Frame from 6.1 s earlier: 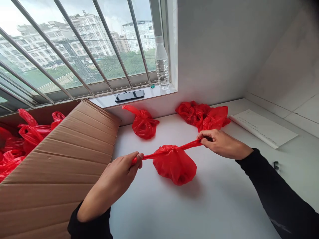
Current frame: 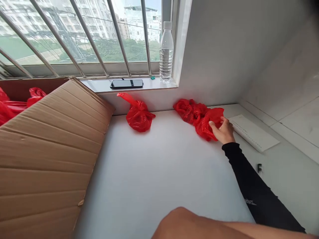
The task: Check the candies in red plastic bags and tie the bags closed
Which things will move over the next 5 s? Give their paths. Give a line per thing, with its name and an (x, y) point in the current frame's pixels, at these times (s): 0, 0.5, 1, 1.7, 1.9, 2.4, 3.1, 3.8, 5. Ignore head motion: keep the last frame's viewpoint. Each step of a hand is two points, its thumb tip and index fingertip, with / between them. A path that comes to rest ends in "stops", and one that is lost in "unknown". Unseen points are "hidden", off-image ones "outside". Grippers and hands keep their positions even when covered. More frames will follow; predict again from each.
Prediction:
red plastic candy bag: (209, 124) (206, 124) (198, 135) (178, 169) (172, 164) (171, 165) (171, 158) (171, 151) (169, 151)
right hand: (210, 123)/(218, 118) (211, 120)/(215, 119) (199, 126)/(196, 124) (177, 145)/(172, 148) (183, 137)/(178, 139) (176, 162)/(177, 163) (182, 153)/(180, 153) (188, 143)/(183, 128) (187, 153)/(180, 150)

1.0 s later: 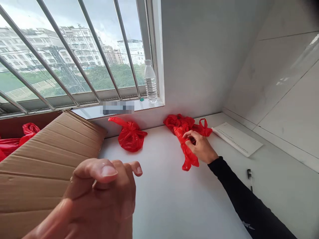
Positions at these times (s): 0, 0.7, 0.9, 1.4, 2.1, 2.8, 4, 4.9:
red plastic candy bag: (188, 150) (171, 188) (166, 184) (165, 185) (163, 178) (160, 171) (159, 171) (163, 179)
right hand: (187, 141)/(184, 139) (168, 164)/(164, 167) (174, 154)/(171, 156) (170, 181)/(170, 182) (173, 171)/(172, 171) (175, 161)/(171, 146) (178, 170)/(172, 167) (173, 179)/(167, 172)

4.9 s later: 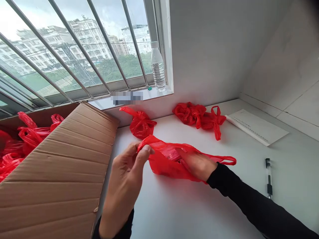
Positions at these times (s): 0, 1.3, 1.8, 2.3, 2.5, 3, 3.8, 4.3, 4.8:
red plastic candy bag: (172, 161) (176, 164) (173, 165) (176, 161) (178, 162) (178, 159) (201, 183) (195, 185) (192, 185)
left hand: (149, 145)/(153, 152) (163, 152)/(161, 138) (164, 152)/(163, 139) (151, 144)/(152, 138) (138, 141)/(140, 140) (127, 141)/(126, 128) (196, 176)/(193, 181) (203, 193)/(206, 173) (184, 157)/(193, 171)

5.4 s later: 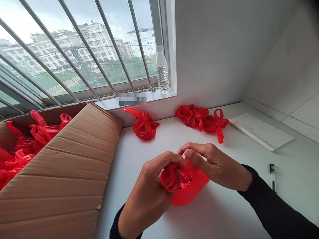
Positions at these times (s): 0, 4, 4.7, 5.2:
red plastic candy bag: (145, 127) (145, 127) (147, 129) (172, 170)
right hand: (184, 153)/(175, 160) (197, 168)/(197, 166) (197, 164)/(195, 165) (182, 170)/(178, 158)

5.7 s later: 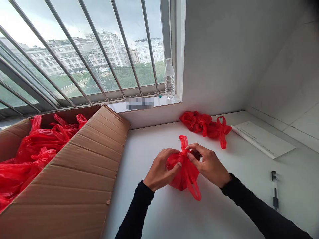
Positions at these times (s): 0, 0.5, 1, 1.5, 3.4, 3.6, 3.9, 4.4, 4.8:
red plastic candy bag: (183, 171) (185, 161) (182, 153) (180, 152) (189, 156) (189, 156) (189, 165) (190, 166) (186, 168)
left hand: (179, 163)/(183, 157) (173, 149)/(178, 141) (159, 139)/(159, 141) (157, 138)/(156, 142) (180, 161)/(185, 157) (185, 160)/(188, 154) (184, 160)/(186, 165) (183, 161)/(181, 163) (177, 161)/(177, 160)
right hand: (188, 154)/(185, 154) (192, 146)/(189, 141) (198, 141)/(196, 144) (204, 140)/(204, 139) unknown

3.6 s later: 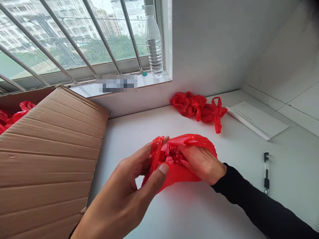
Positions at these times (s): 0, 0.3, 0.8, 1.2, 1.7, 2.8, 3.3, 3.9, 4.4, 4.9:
red plastic candy bag: (177, 161) (179, 164) (180, 165) (174, 168) (173, 167) (177, 164) (176, 168) (182, 160) (184, 161) (187, 192)
left hand: (171, 167)/(177, 155) (170, 167)/(173, 171) (168, 168)/(167, 168) (161, 167)/(161, 164) (162, 158)/(162, 160) (165, 160)/(165, 168) (166, 160)/(162, 175) (151, 156)/(147, 165) (144, 140)/(148, 125) (188, 165)/(184, 173)

